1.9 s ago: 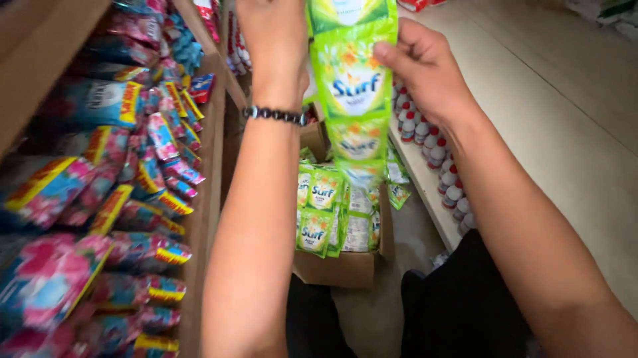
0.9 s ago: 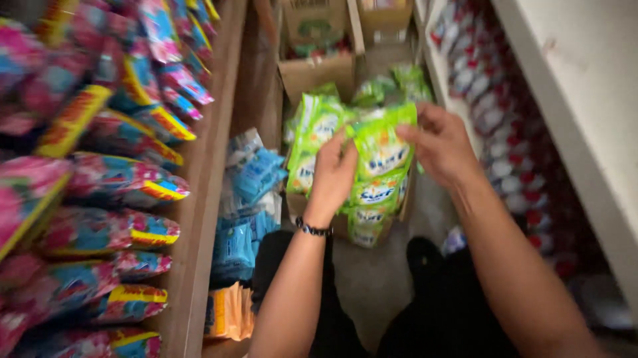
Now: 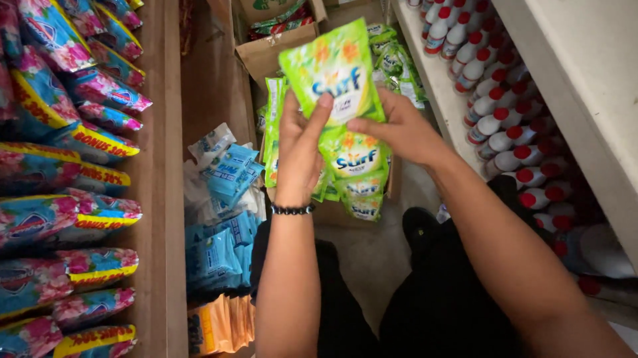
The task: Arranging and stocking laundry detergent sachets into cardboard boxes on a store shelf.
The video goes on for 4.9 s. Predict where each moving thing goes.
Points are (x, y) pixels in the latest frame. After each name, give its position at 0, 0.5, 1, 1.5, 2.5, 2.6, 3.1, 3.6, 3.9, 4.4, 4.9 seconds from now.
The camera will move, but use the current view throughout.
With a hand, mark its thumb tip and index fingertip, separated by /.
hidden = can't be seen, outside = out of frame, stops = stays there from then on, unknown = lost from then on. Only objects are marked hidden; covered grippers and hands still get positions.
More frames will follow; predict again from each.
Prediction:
green Surf sachet strip: (344, 124) (319, 123) (244, 151) (284, 143) (360, 139) (356, 141) (333, 128) (291, 144) (302, 152) (376, 125) (395, 155)
left hand: (329, 99)/(322, 80) (308, 99)/(311, 88) (190, 119)/(194, 105) (262, 111)/(262, 97) (355, 140)/(349, 121) (366, 143)/(355, 119) (329, 134)/(322, 114) (266, 121)/(276, 113) (283, 123)/(311, 118) (343, 142)/(363, 130) (403, 188)/(389, 174)
right hand: (350, 132)/(343, 108) (338, 170)/(327, 152) (353, 226)/(342, 217) (381, 137)/(348, 117) (372, 83)/(387, 81) (373, 82)/(385, 70) (357, 144)/(351, 108) (343, 189)/(327, 121) (357, 192)/(314, 156) (383, 88)/(389, 67) (392, 113)/(393, 112)

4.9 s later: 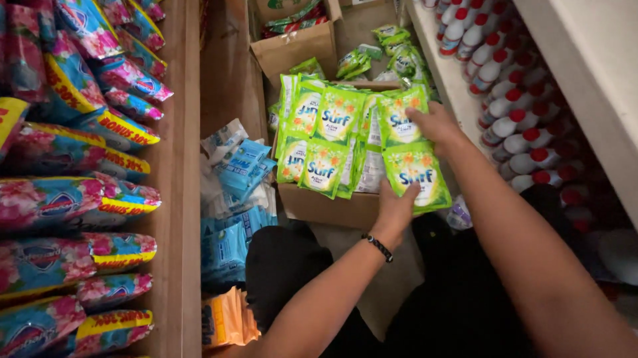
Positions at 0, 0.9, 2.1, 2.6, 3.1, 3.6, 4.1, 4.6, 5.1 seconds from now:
green Surf sachet strip: (412, 149) (316, 122) (325, 123) stops
green Surf sachet strip: (423, 78) (423, 78) (423, 78) (423, 78) (423, 78) (415, 98) (446, 69) (464, 104) (440, 137)
left hand: (417, 183)/(403, 169) (331, 168)/(307, 141) (419, 182)/(403, 169) (423, 192)/(404, 179) (420, 202)/(402, 193) (426, 193)/(414, 179) (457, 156)/(449, 158) (417, 67)/(414, 67) (407, 148)/(385, 82)
right hand: (407, 108)/(408, 107) (343, 122)/(338, 99) (419, 176)/(413, 169) (404, 166)/(409, 152) (418, 176)/(415, 171) (410, 180)/(412, 181) (412, 108)/(408, 102) (503, 31)/(490, 49) (484, 46)/(448, 48)

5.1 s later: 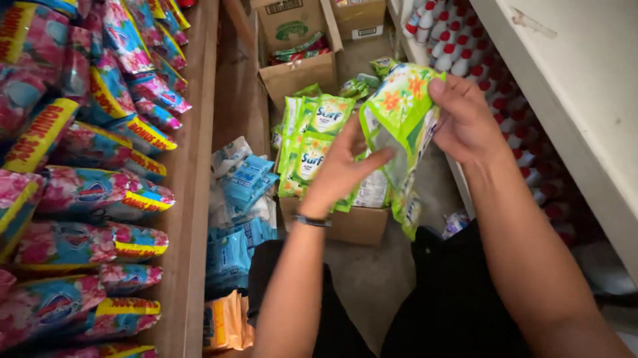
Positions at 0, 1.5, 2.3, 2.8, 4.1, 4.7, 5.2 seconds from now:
green Surf sachet strip: (404, 139) (336, 149) (343, 128) (276, 146) (371, 135) (432, 116) (403, 181)
left hand: (387, 151)/(372, 104) (290, 120)/(295, 101) (334, 115)/(336, 105) (231, 110)/(242, 100) (356, 141)/(360, 127) (359, 140)/(362, 138) (385, 201)/(380, 192)
right hand: (437, 82)/(416, 83) (345, 155)/(336, 148) (353, 122)/(352, 99) (344, 231)/(335, 222) (393, 110)/(388, 100) (554, 51)/(485, 85) (426, 143)/(420, 120)

